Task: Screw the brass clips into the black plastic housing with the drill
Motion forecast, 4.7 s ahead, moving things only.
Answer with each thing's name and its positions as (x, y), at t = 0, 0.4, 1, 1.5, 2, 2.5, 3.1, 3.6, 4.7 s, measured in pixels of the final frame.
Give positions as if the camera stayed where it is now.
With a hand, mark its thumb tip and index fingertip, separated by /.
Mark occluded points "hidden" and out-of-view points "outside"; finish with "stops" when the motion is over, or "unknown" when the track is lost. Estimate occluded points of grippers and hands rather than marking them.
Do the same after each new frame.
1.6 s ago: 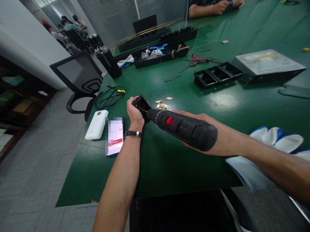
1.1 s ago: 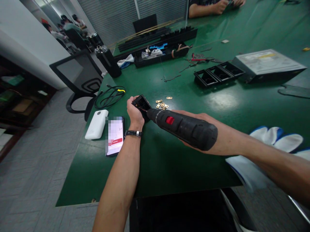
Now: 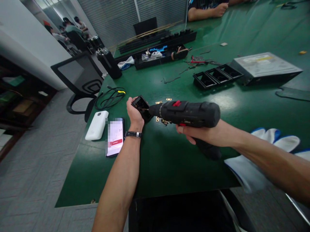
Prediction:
right hand: (178, 132)/(174, 129) (178, 127)/(178, 129) stops

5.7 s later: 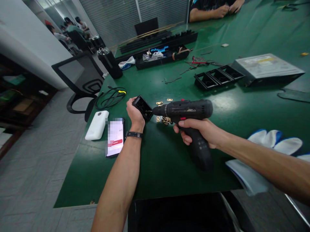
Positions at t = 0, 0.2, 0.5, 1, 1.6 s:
black cordless drill: (186, 111) (188, 111) (190, 110) (190, 110) (198, 103)
right hand: (177, 124)/(177, 130) (179, 123)/(177, 129) (180, 124)/(181, 130) (180, 127)/(181, 129) (194, 116)/(187, 95)

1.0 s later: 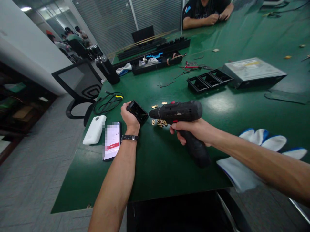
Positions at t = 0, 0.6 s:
black cordless drill: (179, 113) (188, 106)
right hand: (171, 129)/(173, 130) (185, 118)/(178, 99)

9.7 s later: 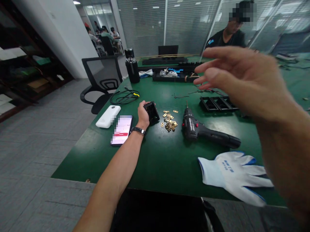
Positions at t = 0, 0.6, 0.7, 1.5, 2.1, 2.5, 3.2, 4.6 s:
black cordless drill: (193, 126) (190, 127) (190, 127) (195, 109) (202, 112) (196, 118) (191, 133) (184, 135)
small black plastic housing: (152, 113) (152, 112) (152, 113) (153, 110) (162, 113) (158, 113) (154, 113) (156, 112)
left hand: (144, 101)/(151, 103) (141, 96)/(149, 103) (143, 96)/(149, 103) (141, 96)/(151, 103) (153, 99)/(156, 105) unknown
right hand: (194, 85)/(192, 67) (198, 137)/(191, 122) (200, 139)/(192, 121) (198, 121)/(198, 105) (201, 121)/(203, 106) (199, 124)/(199, 108) (195, 130)/(188, 124) (190, 138)/(183, 127)

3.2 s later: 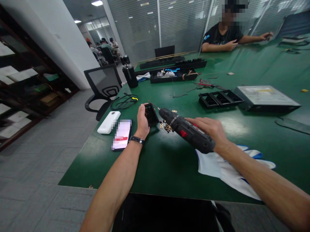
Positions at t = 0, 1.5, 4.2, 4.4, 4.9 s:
black cordless drill: (189, 131) (183, 134) (178, 139) (179, 137) (180, 136)
left hand: (143, 103)/(149, 106) (152, 113)/(152, 105) (150, 117)/(147, 104) stops
right hand: (193, 128)/(186, 122) (190, 137)/(181, 126) (189, 141)/(180, 133) (189, 140)/(181, 133) (189, 139)/(180, 129)

